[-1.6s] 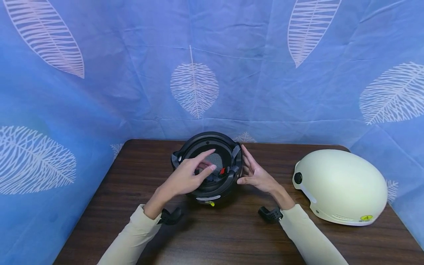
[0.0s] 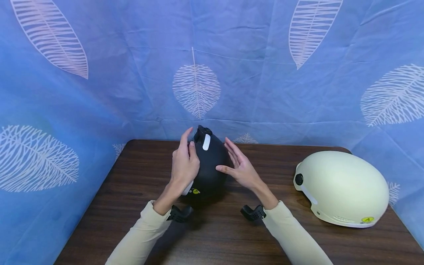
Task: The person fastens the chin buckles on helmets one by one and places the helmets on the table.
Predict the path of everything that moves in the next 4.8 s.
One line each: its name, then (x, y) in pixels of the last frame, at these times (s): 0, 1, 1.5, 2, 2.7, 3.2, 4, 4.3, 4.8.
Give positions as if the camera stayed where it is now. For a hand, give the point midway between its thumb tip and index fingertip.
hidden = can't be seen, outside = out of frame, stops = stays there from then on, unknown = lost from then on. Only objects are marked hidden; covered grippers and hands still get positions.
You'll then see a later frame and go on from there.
black helmet: (205, 166) (199, 154) (199, 151) (196, 153) (191, 154) (185, 155) (175, 157) (173, 158) (168, 162)
left hand: (199, 135) (177, 128) (175, 128) (185, 132) (183, 136) (168, 138) (154, 142) (151, 143) (147, 146)
right hand: (226, 152) (228, 157) (226, 156) (226, 154) (222, 153) (216, 151) (204, 149) (201, 150) (194, 154)

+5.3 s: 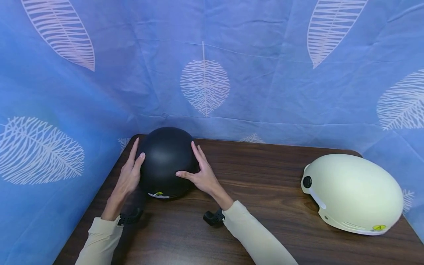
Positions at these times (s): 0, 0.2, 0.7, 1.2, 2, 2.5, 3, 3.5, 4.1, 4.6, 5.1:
black helmet: (168, 163) (166, 164) (162, 167) (161, 168) stops
left hand: (146, 146) (144, 147) (140, 148) (141, 149) (145, 150) (145, 150) (145, 150) (159, 143) (203, 137) (244, 144) (283, 157)

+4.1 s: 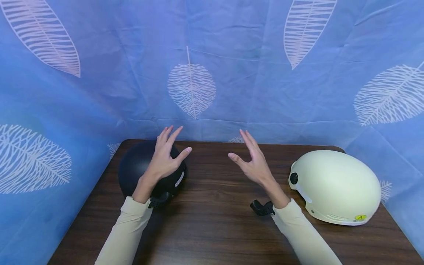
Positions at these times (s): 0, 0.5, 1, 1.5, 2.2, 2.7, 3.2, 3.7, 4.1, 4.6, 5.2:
cream helmet: (336, 188) (336, 188) (336, 188) (336, 188) (333, 187) (334, 186) (331, 181) (327, 178) (322, 176) (318, 176) (314, 177)
left hand: (191, 138) (231, 143) (268, 155) (312, 171) (338, 180) (337, 179) (326, 170) (313, 161) (297, 157) (289, 157) (284, 158)
right hand: (241, 141) (292, 137) (351, 148) (375, 163) (374, 172) (371, 171) (364, 163) (355, 159) (348, 159) (336, 164) (333, 166)

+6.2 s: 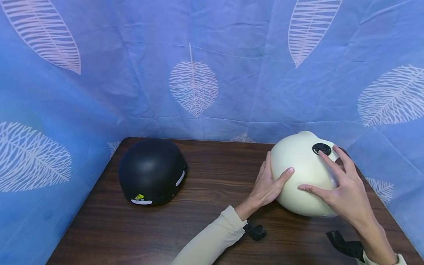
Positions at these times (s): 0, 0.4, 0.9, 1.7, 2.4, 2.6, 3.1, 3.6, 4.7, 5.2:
cream helmet: (307, 175) (302, 174) (295, 174) (287, 173) (274, 172) (272, 172) (262, 172) (257, 171) (253, 171) (253, 171)
left hand: (285, 159) (282, 157) (278, 155) (268, 151) (264, 133) (257, 135) (241, 139) (228, 143) stops
right hand: (315, 173) (306, 172) (305, 169) (309, 173) (274, 174) (264, 175) (277, 169) (288, 162) (298, 151) (295, 147)

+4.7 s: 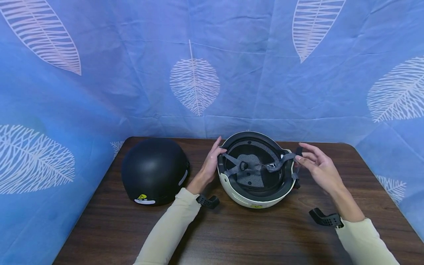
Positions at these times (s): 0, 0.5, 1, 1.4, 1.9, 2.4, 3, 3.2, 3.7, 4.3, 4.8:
left hand: (229, 143) (228, 142) (228, 142) (227, 142) (236, 138) (257, 161) (254, 162) (253, 158) (257, 144) (254, 137) (251, 137)
right hand: (303, 149) (300, 145) (292, 145) (292, 149) (293, 155) (294, 158) (297, 160) (299, 162) (309, 154) (311, 146) (293, 145)

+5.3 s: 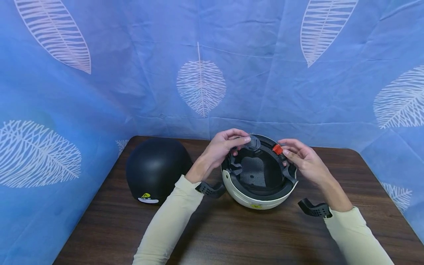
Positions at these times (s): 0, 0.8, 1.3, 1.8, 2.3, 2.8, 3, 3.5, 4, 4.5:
left hand: (254, 137) (253, 144) (256, 149) (259, 149) (262, 146) stops
right hand: (285, 147) (280, 150) (277, 154) (280, 155) (280, 155) (281, 156) (279, 156) (278, 158) (276, 161) (275, 161)

